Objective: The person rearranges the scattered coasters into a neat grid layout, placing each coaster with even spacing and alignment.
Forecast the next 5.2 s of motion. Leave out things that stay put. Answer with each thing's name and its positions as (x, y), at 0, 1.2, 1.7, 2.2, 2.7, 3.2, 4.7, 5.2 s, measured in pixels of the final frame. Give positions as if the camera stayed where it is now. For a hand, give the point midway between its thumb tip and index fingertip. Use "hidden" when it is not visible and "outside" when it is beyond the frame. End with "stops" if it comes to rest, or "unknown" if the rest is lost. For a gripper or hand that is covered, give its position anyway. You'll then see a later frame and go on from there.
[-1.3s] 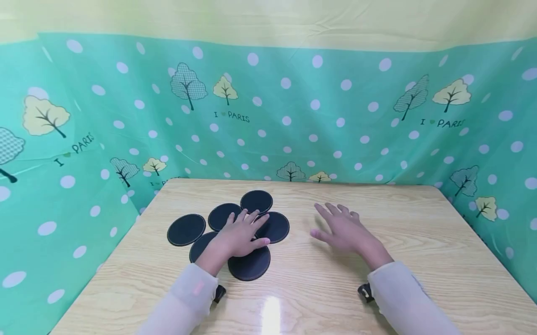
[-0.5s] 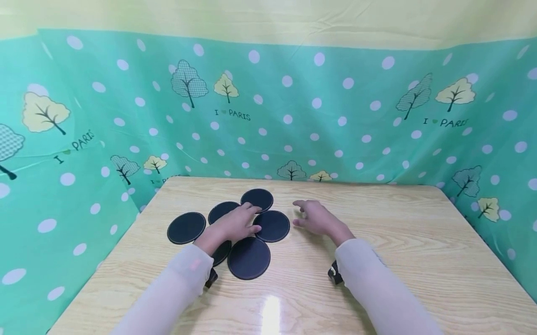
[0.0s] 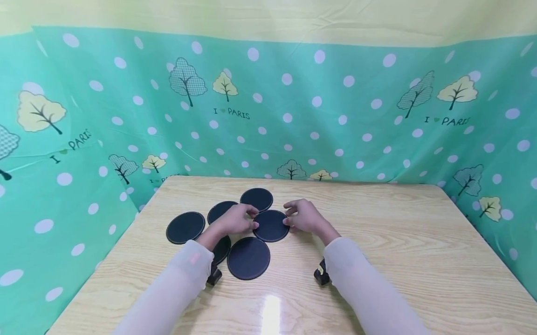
round black coaster: (271, 225) (273, 222) (279, 219) (294, 221) (303, 224) stops
left hand: (255, 219) (255, 217) (262, 216) (276, 217) (285, 221) (285, 220) (275, 213) (253, 200)
right hand: (281, 216) (284, 218) (293, 216) (310, 215) (316, 219) (315, 218) (306, 208) (283, 200)

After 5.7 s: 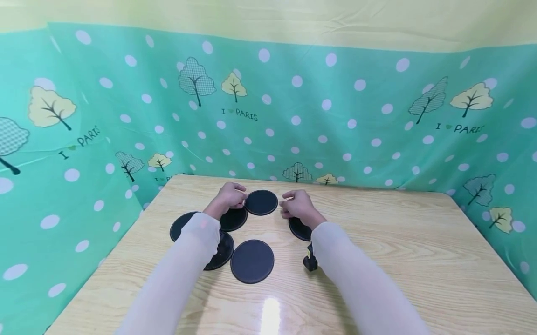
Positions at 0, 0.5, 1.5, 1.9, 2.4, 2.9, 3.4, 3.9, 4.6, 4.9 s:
round black coaster: (261, 202) (261, 202) (262, 196) (265, 195) (275, 196) (289, 198) (303, 201) (318, 206) (342, 215) (349, 217)
left hand: (242, 194) (243, 192) (247, 190) (249, 190) (258, 191) (272, 194) (284, 198) (300, 204) (323, 213) (330, 215)
right hand: (278, 201) (274, 197) (274, 194) (277, 192) (287, 194) (303, 196) (316, 199) (333, 203) (357, 212) (364, 215)

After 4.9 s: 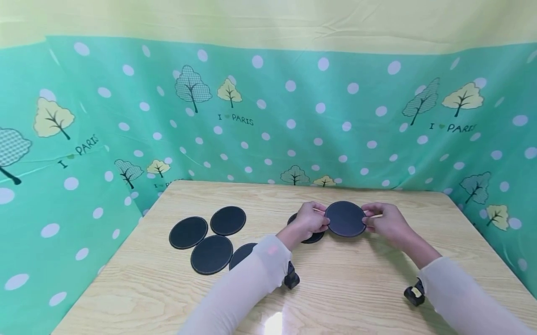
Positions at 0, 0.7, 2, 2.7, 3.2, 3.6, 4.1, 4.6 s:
left hand: (327, 217) (328, 224) (328, 224) (323, 217) (305, 215) (285, 219) (263, 226) (250, 238)
right hand: (361, 216) (363, 225) (362, 230) (352, 225) (331, 222) (309, 226) (289, 233) (270, 241)

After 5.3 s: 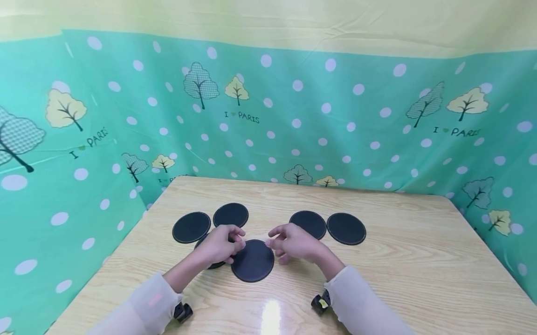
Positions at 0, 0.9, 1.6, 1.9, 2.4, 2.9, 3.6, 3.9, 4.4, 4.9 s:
round black coaster: (253, 261) (253, 261) (257, 260) (258, 258) (259, 256) (263, 248) (273, 232) (279, 226) (292, 216) (309, 212)
left hand: (242, 242) (233, 246) (234, 247) (234, 248) (234, 247) (241, 242) (251, 228) (258, 221) (273, 213) (291, 208)
right hand: (263, 242) (264, 248) (265, 247) (266, 247) (268, 248) (273, 240) (284, 226) (290, 219) (304, 211) (322, 207)

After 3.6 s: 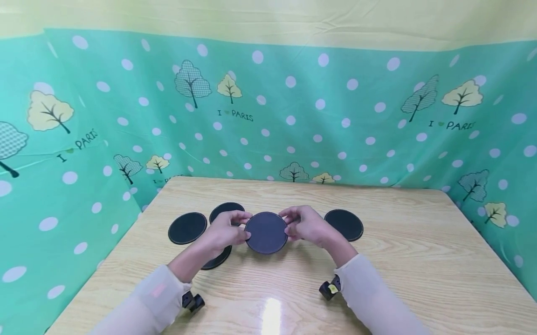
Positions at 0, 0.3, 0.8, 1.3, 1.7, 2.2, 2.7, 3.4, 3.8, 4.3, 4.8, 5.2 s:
round black coaster: (266, 233) (273, 226) (286, 216) (304, 211) (321, 209) (339, 210) (357, 213) (378, 220) (385, 223) (386, 225) stops
left hand: (247, 228) (254, 221) (269, 212) (287, 207) (304, 205) (322, 206) (340, 209) (360, 214) (366, 217) unknown
right hand: (280, 225) (286, 218) (300, 209) (318, 205) (336, 202) (355, 202) (373, 205) (393, 213) (399, 217) (401, 220) stops

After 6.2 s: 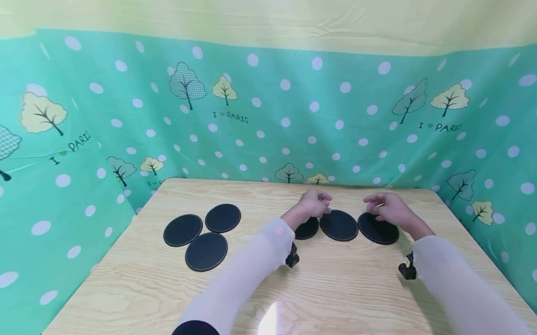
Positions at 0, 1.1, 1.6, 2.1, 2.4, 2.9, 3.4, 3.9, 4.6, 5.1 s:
round black coaster: (223, 218) (223, 218) (223, 218) (223, 218) (223, 218) (223, 218) (222, 217) (223, 217) (232, 217) (247, 220)
left hand: (330, 206) (269, 202) (249, 203) (224, 208) (216, 209) (207, 207) (208, 206) (208, 205) (215, 211) (228, 215)
right hand: (366, 206) (312, 203) (289, 207) (271, 212) (260, 214) (243, 215) (237, 213) (239, 213) (244, 216) (259, 219)

